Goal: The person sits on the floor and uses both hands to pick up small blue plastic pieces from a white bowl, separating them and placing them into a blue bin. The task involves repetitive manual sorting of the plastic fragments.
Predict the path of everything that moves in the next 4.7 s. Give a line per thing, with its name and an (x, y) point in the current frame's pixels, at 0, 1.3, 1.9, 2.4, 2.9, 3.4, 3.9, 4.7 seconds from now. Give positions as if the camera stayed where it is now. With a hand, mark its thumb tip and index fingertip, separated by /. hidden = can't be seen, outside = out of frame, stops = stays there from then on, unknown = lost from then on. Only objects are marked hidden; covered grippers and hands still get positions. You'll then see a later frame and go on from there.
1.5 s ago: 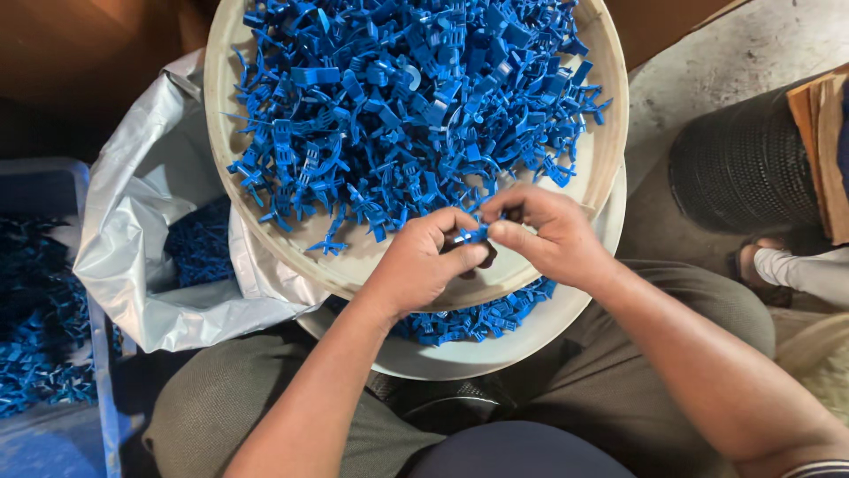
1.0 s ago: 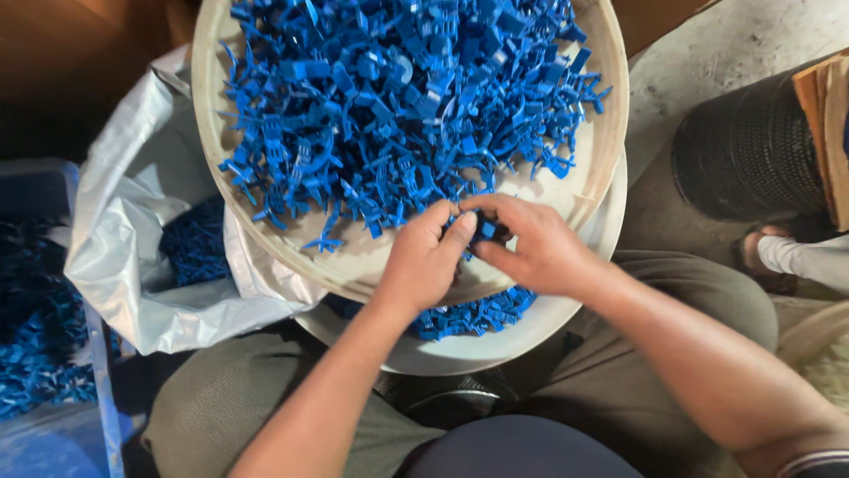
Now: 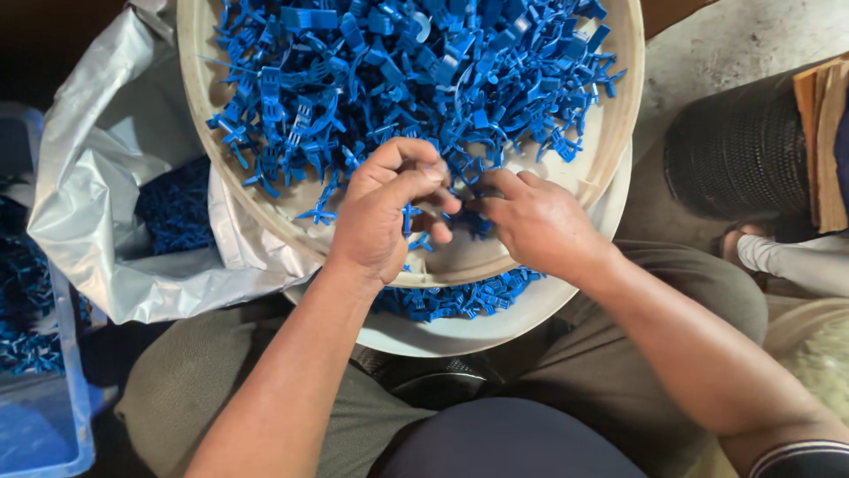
small blue plastic clip: hidden hidden hidden (499, 233) (480, 249) stops
left hand: (431, 173)/(431, 167) (454, 199)/(446, 215) (434, 174)/(431, 174) (454, 199)/(443, 209) (460, 209)/(452, 216) (457, 193)/(443, 225) (470, 211)/(462, 201) (468, 208)/(457, 216)
right hand: (499, 224)/(477, 210) (492, 240)/(506, 236) (470, 235)/(461, 218) (511, 228)/(499, 221) (489, 215)/(488, 207) (475, 222)/(483, 212) (476, 232)/(473, 178) (477, 229)/(467, 197)

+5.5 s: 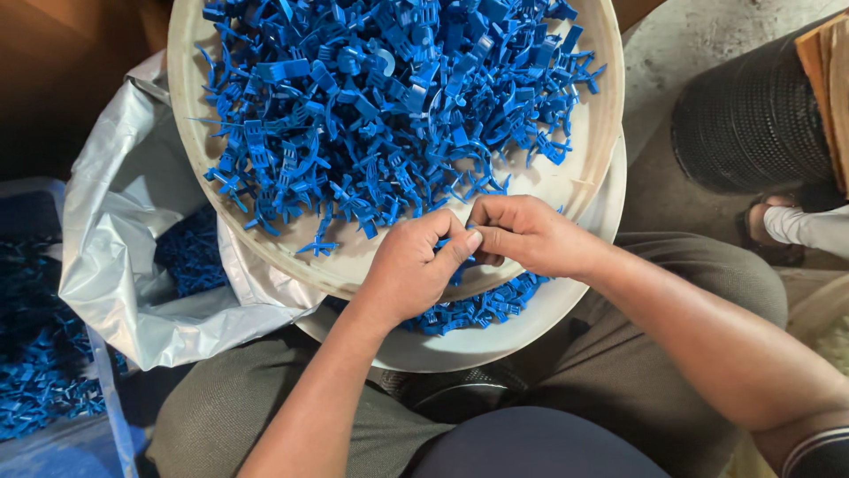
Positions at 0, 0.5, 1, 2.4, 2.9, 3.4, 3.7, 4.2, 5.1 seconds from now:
blue plastic clip with sprue: (459, 259) (464, 229) (469, 231) hidden hidden hidden hidden hidden hidden
blue plastic clip with sprue: hidden hidden hidden (416, 266) (447, 222) hidden hidden hidden hidden
handful of blue plastic scraps: hidden hidden hidden (383, 252) (382, 254) (382, 255) (169, 241) hidden hidden
left hand: (474, 239)/(457, 253) (421, 216)/(429, 226) (479, 244)/(457, 237) (391, 198)/(390, 201) (443, 228)/(434, 234) (386, 191)/(389, 172) (69, 181)/(148, 188) (73, 166)/(145, 181) (349, 250)/(351, 249)
right hand: (473, 236)/(477, 244) (492, 198)/(490, 214) (486, 203)/(486, 218) (438, 268)/(435, 257) (476, 240)/(472, 229) (459, 243)/(463, 231) (454, 258)/(457, 245) (244, 268)/(238, 238) (497, 237)/(507, 211)

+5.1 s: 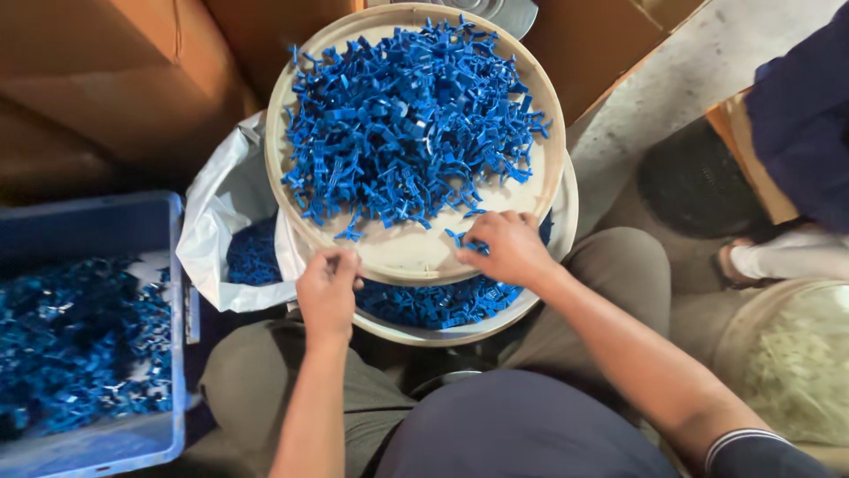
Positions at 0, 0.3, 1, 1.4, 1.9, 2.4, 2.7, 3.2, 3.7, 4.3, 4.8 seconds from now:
left hand: (351, 254)/(353, 256) (393, 271)/(393, 271) (415, 254)/(413, 249) (420, 247)/(421, 260) (432, 279)/(429, 280) (410, 248)/(421, 260) (414, 252)/(421, 248) (444, 267)/(427, 266) (403, 245)/(405, 243) (428, 257)/(423, 257) (410, 249)/(410, 244)
right hand: (463, 253)/(471, 235) (459, 216)/(457, 192) (455, 248)/(456, 233) (428, 284)/(417, 277) (460, 261)/(455, 237) (453, 248)/(457, 227) (426, 210)/(433, 198) (435, 248)/(444, 246) (471, 227)/(468, 213) (449, 247)/(451, 237) (444, 214)/(439, 193)

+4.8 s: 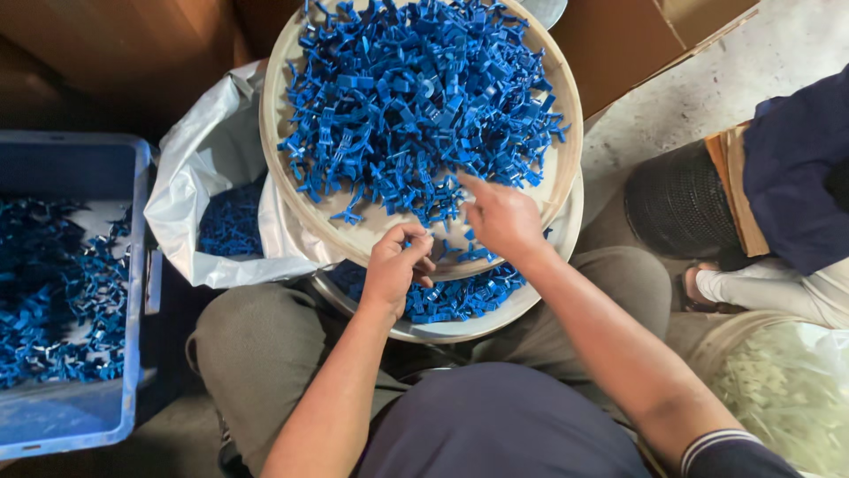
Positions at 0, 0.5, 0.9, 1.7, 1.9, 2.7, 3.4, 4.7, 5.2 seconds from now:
left hand: (426, 239)/(426, 233) (438, 244)/(437, 237) (452, 257)/(450, 267) (455, 283)/(449, 276) (467, 281)/(458, 285) (449, 250)/(442, 246) (429, 236)/(429, 235) (437, 240)/(434, 236) (433, 244)/(431, 253)
right hand: (466, 206)/(464, 183) (472, 255)/(465, 247) (450, 300)/(446, 295) (474, 261)/(467, 255) (466, 258)/(461, 260) (476, 239)/(486, 225) (476, 210)/(480, 194) (457, 236)/(461, 228) (439, 292)/(440, 290)

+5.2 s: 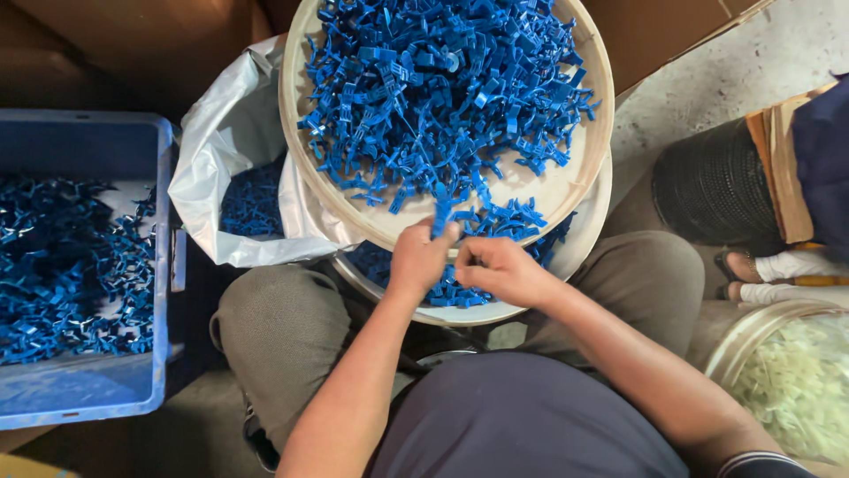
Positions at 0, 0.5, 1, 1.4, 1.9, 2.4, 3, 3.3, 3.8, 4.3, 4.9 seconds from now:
blue plastic piece with long thin strand: (442, 212) (472, 233) (484, 222) (484, 226) (484, 228) (482, 232) (478, 237) (410, 203) (233, 153) hidden hidden
left hand: (454, 227)/(451, 236) (481, 263)/(474, 265) (486, 258)/(481, 239) (486, 254)/(478, 254) (480, 249)/(475, 257) (471, 239)/(477, 242) (472, 226)/(475, 247) (434, 205)/(432, 229) (262, 151)/(258, 161) (275, 201)/(245, 182) (437, 220)/(431, 214)
right hand: (459, 276)/(461, 275) (474, 228)/(476, 223) (487, 210)/(494, 216) (490, 214)/(489, 221) (480, 236)/(472, 230) (488, 265)/(478, 224) (483, 257)/(483, 223) (548, 205)/(551, 184) (563, 196)/(550, 179) (563, 202)/(548, 189) (510, 232)/(517, 208)

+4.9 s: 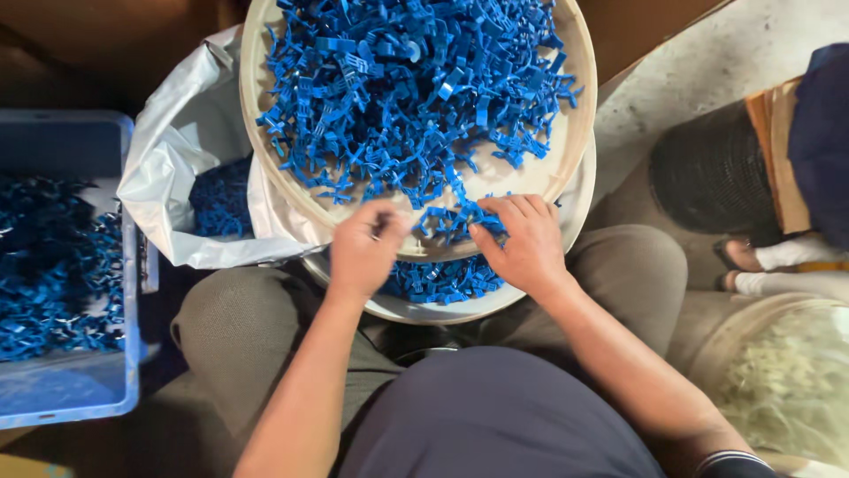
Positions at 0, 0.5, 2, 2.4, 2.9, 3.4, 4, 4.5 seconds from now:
blue plastic clip with sprue: hidden hidden hidden hidden hidden (451, 203) (441, 215) (429, 228)
left hand: (404, 219)/(399, 213) (437, 228)/(433, 216) (407, 213)/(411, 224) (399, 203)/(403, 205) (424, 214)/(419, 213) (431, 218)/(428, 212) (431, 209)/(435, 202) (423, 240)/(419, 229)
right hand: (477, 230)/(484, 206) (453, 225)/(459, 214) (501, 229)/(507, 207) (453, 248)/(458, 225) (464, 207)/(481, 197) (463, 219)/(478, 201) (444, 228)/(439, 198) (445, 243)/(446, 228)

